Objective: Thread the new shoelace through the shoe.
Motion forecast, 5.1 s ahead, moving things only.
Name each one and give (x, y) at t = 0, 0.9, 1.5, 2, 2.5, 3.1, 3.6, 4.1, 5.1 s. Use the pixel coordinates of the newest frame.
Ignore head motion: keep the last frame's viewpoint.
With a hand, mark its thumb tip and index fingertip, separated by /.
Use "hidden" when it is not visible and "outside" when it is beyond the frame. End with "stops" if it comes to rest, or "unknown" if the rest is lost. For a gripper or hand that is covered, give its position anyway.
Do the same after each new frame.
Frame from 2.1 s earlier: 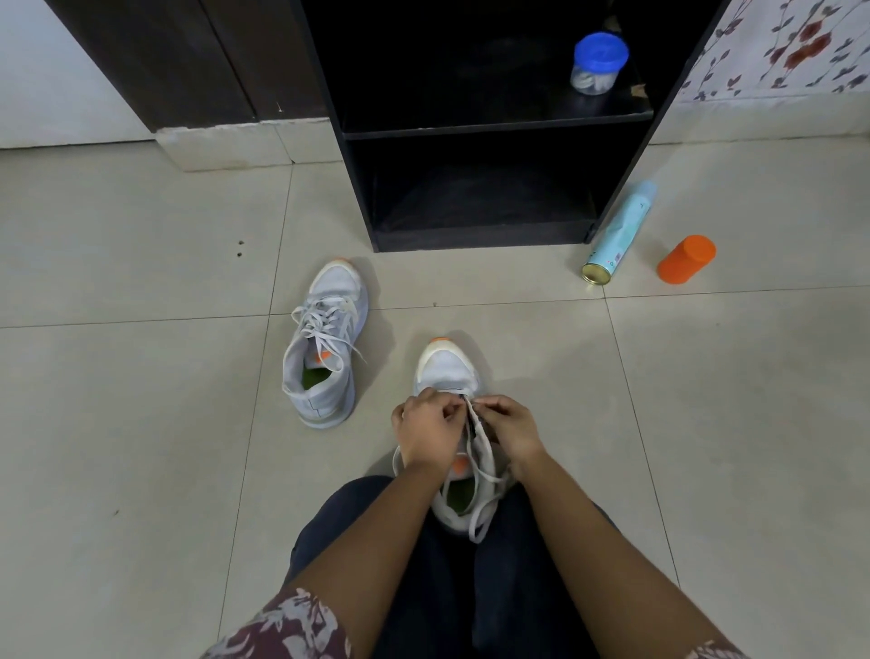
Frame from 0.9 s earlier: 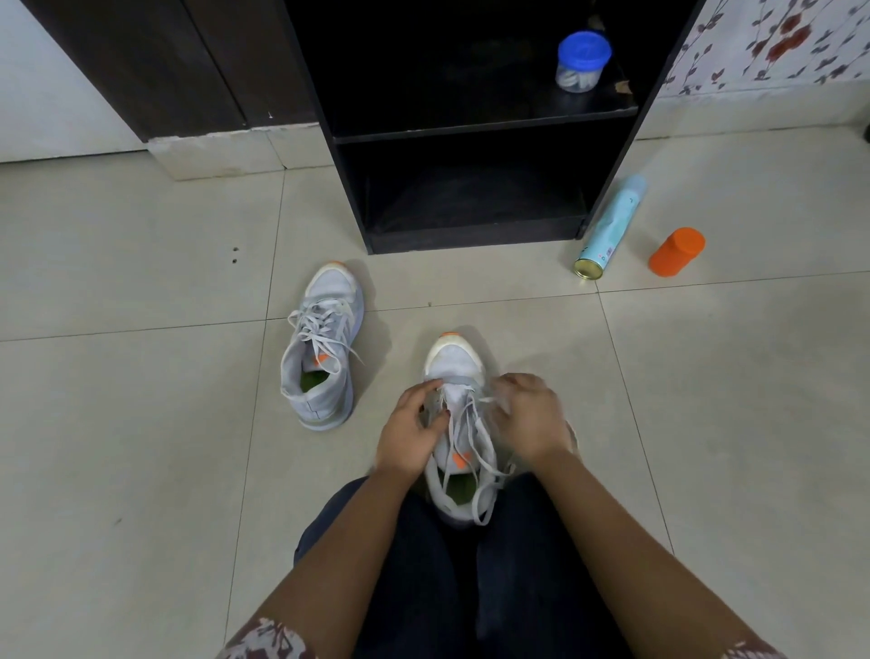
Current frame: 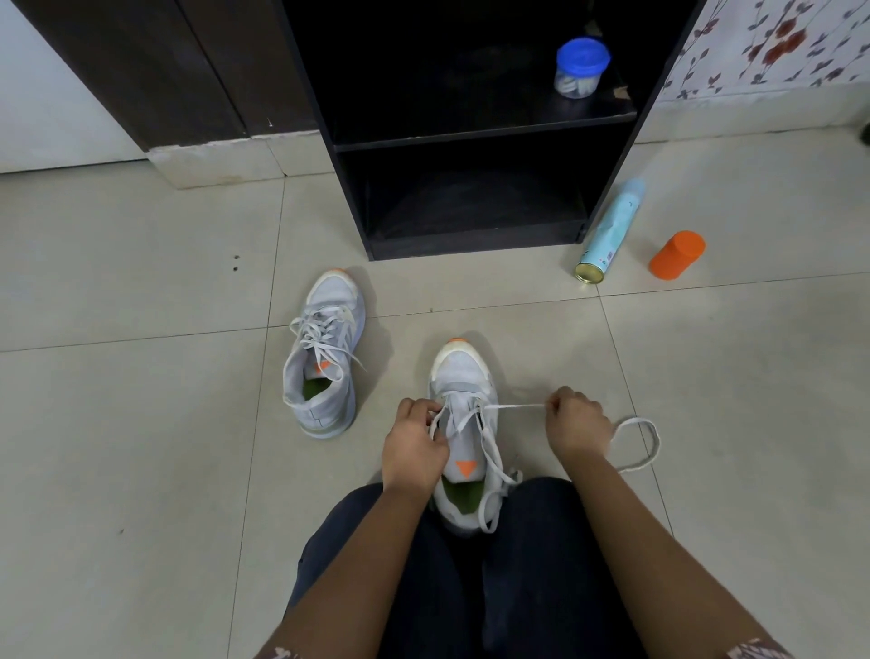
white shoelace: (530, 406) (528, 412) (518, 450) (556, 435) (668, 530) (661, 591) (560, 521) (513, 434) (470, 421)
left hand: (437, 427)/(441, 412) (430, 424)/(437, 411) (439, 432)/(440, 406) (462, 424)/(480, 432) (510, 429)/(544, 432) (638, 578)/(671, 629) (483, 482)/(495, 464) (435, 425)/(430, 427) (434, 408)/(440, 410)
right hand: (556, 404)/(555, 400) (507, 406)/(508, 414) (496, 466)/(509, 462) (586, 428)/(577, 468) (727, 435)/(760, 514) (660, 535)/(668, 600) (597, 465)/(601, 453) (520, 435)/(516, 427) (459, 407)/(460, 410)

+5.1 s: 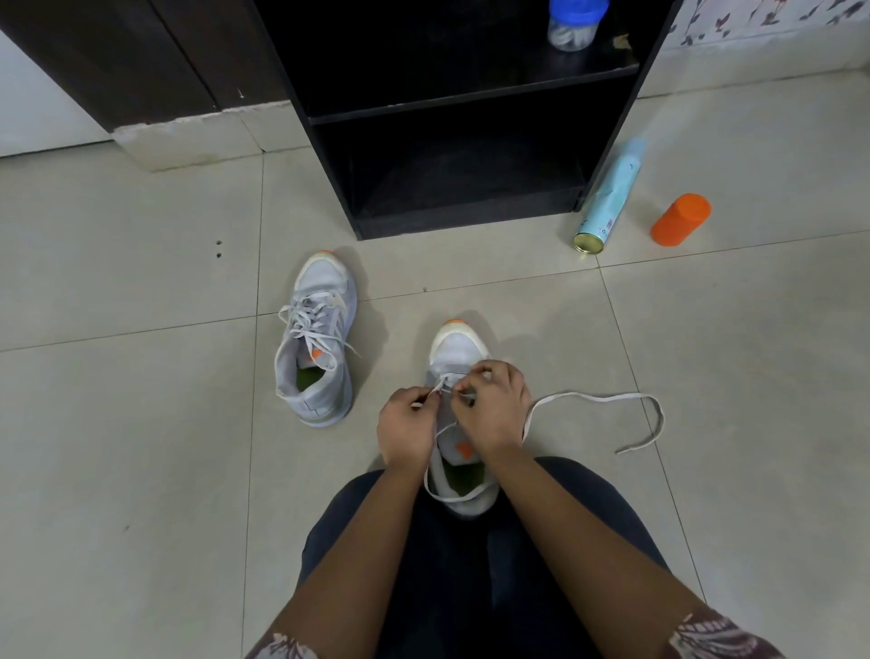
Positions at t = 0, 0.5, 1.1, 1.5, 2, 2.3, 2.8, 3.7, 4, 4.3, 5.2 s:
white shoelace: (469, 405) (464, 403) (476, 396) (470, 398) (465, 391) (450, 389) (452, 387) (457, 387) (462, 387) (463, 388) (464, 379)
left hand: (432, 393)/(438, 395) (428, 389)/(435, 393) (415, 385)/(415, 382) (419, 384)/(426, 367) (401, 376)/(406, 359) (371, 351)/(374, 351) (410, 374)/(409, 378) (417, 395)/(413, 398) (438, 397)/(443, 396) (425, 397)/(431, 402) (401, 374)/(414, 385)
right hand: (457, 392)/(458, 394) (450, 394)/(466, 393) (481, 432)/(495, 425) (482, 429)/(500, 435) (492, 421)/(493, 414) (496, 423)/(498, 422) (498, 425)/(499, 425) (491, 422)/(503, 435) (479, 394)/(481, 399) (490, 393)/(493, 395) (501, 368)/(503, 387)

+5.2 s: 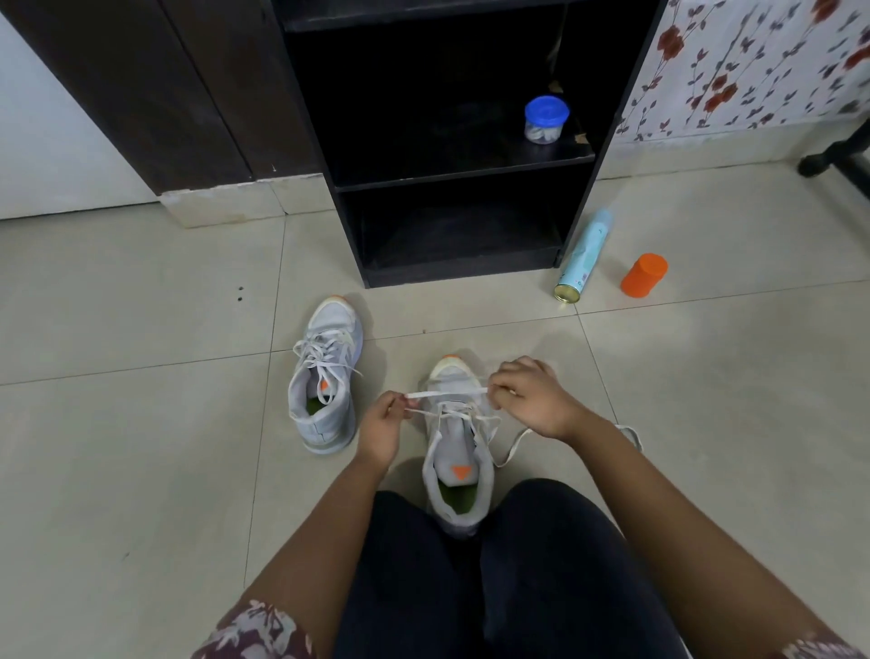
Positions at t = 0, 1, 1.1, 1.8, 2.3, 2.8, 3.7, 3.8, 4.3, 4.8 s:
white shoelace: (459, 401) (478, 446) (471, 458) (473, 466) (470, 426) (477, 422) (513, 436) stops
left hand: (403, 400)/(415, 408) (458, 459)/(469, 435) (442, 458)/(450, 453) (468, 479)/(474, 470) (446, 439)/(445, 440) (460, 431)/(457, 437) (440, 439)/(407, 405) (439, 445)/(404, 406) (435, 441)/(408, 407) (438, 438)/(414, 407)
right hand: (491, 388)/(494, 406) (485, 450)/(484, 466) (488, 457)/(492, 478) (480, 477)/(477, 464) (479, 449)/(486, 433) (491, 440)/(475, 420) (554, 425)/(545, 425) (528, 434)/(518, 430) (584, 446)/(579, 441) (526, 427)/(527, 437)

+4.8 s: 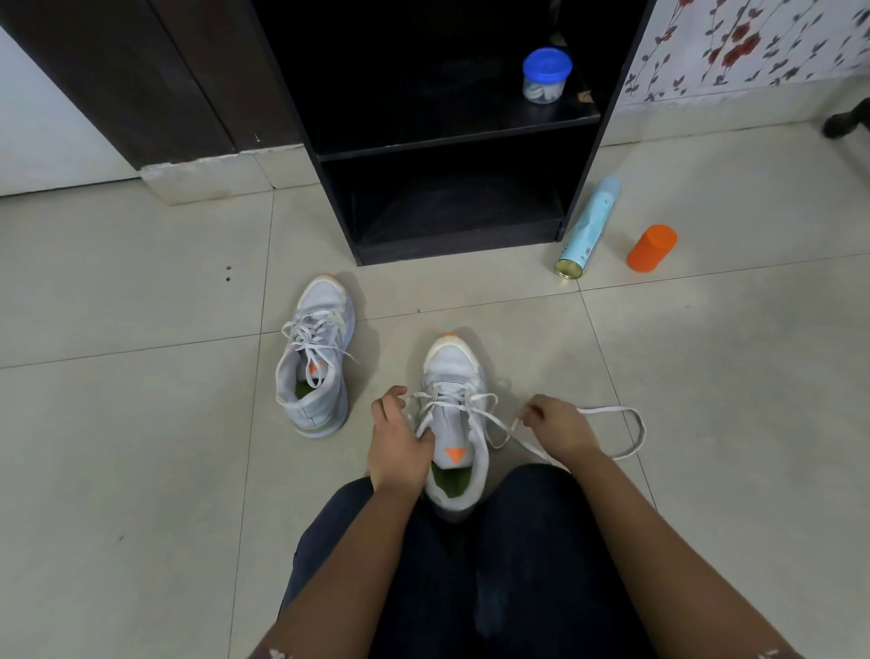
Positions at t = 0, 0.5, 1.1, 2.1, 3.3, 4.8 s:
white shoelace: (514, 424) (513, 424) (495, 408) (491, 406) (475, 404) (493, 408)
left hand: (431, 422)/(406, 390) (424, 426)/(406, 401) (426, 422)/(423, 413) (459, 404)/(457, 411) (434, 408)/(447, 394) (434, 417)/(432, 395)
right hand: (524, 410)/(524, 420) (567, 441)/(563, 442) (493, 413)/(494, 420) (470, 409)/(478, 416) (485, 415)/(481, 417) (495, 397)/(510, 395)

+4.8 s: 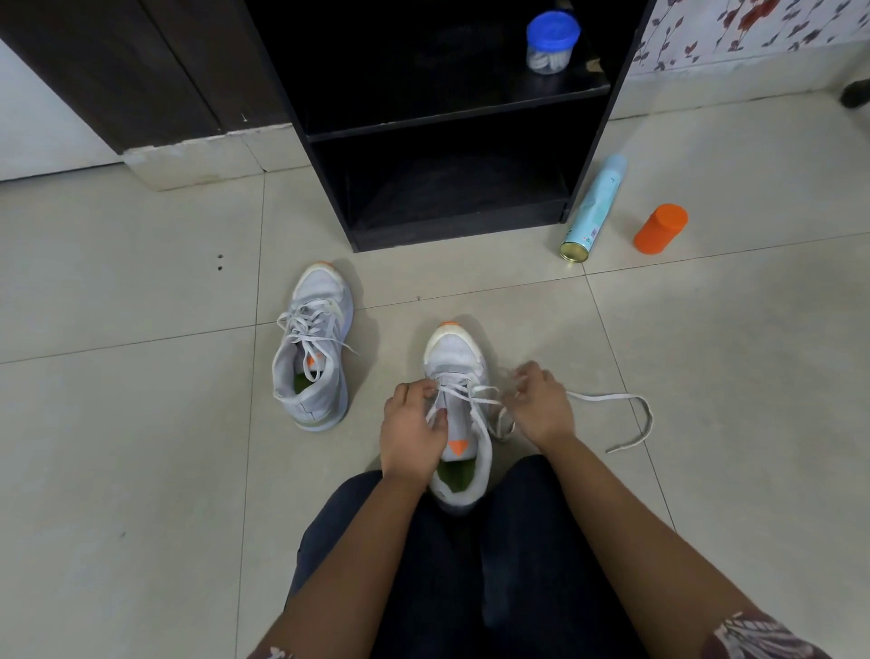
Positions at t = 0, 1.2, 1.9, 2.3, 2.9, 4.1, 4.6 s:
white shoelace: (496, 398) (628, 365) (613, 460) (515, 418) (459, 394) stops
white sneaker with orange accents: (455, 417) (479, 484) (466, 459) (458, 433) (451, 421) stops
left hand: (436, 410)/(434, 387) (537, 376)/(557, 399) (473, 448)/(483, 422) (438, 431)/(425, 408) (421, 409)/(435, 408) (381, 382)/(381, 359) (361, 379)/(354, 351)
right hand: (499, 388)/(514, 384) (754, 290)/(746, 354) (644, 394)/(635, 361) (512, 427)/(513, 438) (446, 400)/(445, 400) (483, 433)/(498, 448) (487, 430)/(499, 449)

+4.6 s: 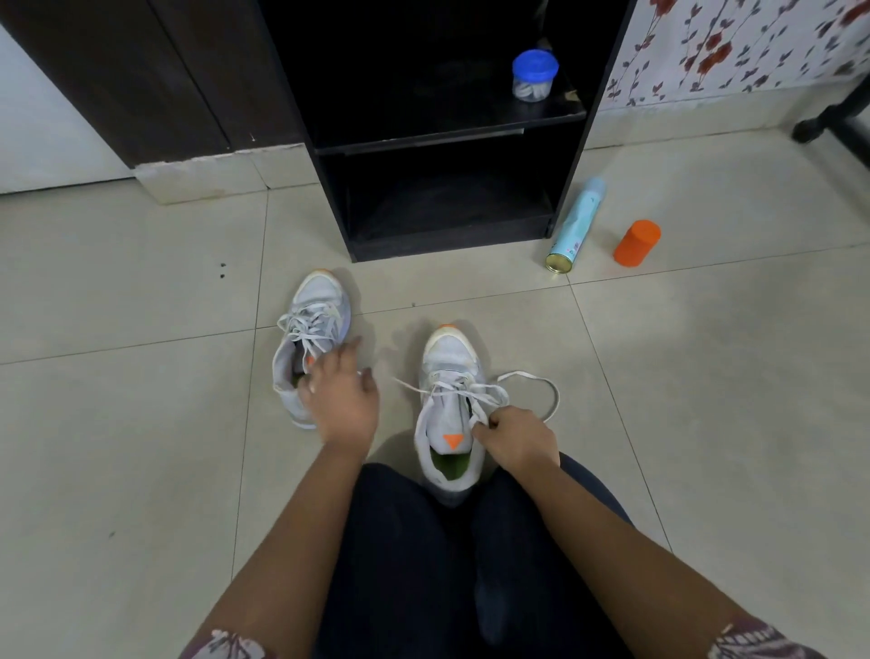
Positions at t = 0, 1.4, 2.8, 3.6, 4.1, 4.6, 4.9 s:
white shoelace: (455, 389) (450, 388) (449, 375) (463, 402) (458, 409) (461, 406) (466, 399)
left hand: (360, 372)/(354, 346) (410, 389)/(410, 389) (398, 375)/(408, 374) (447, 416)/(456, 397) (430, 409)/(446, 402) (446, 418)/(447, 419) (459, 413)/(456, 420)
right hand: (480, 422)/(492, 440) (479, 422)/(493, 440) (479, 351)/(488, 375) (464, 413)/(463, 424) (470, 417)/(469, 431) (465, 417)/(473, 403) (478, 416)/(470, 411)

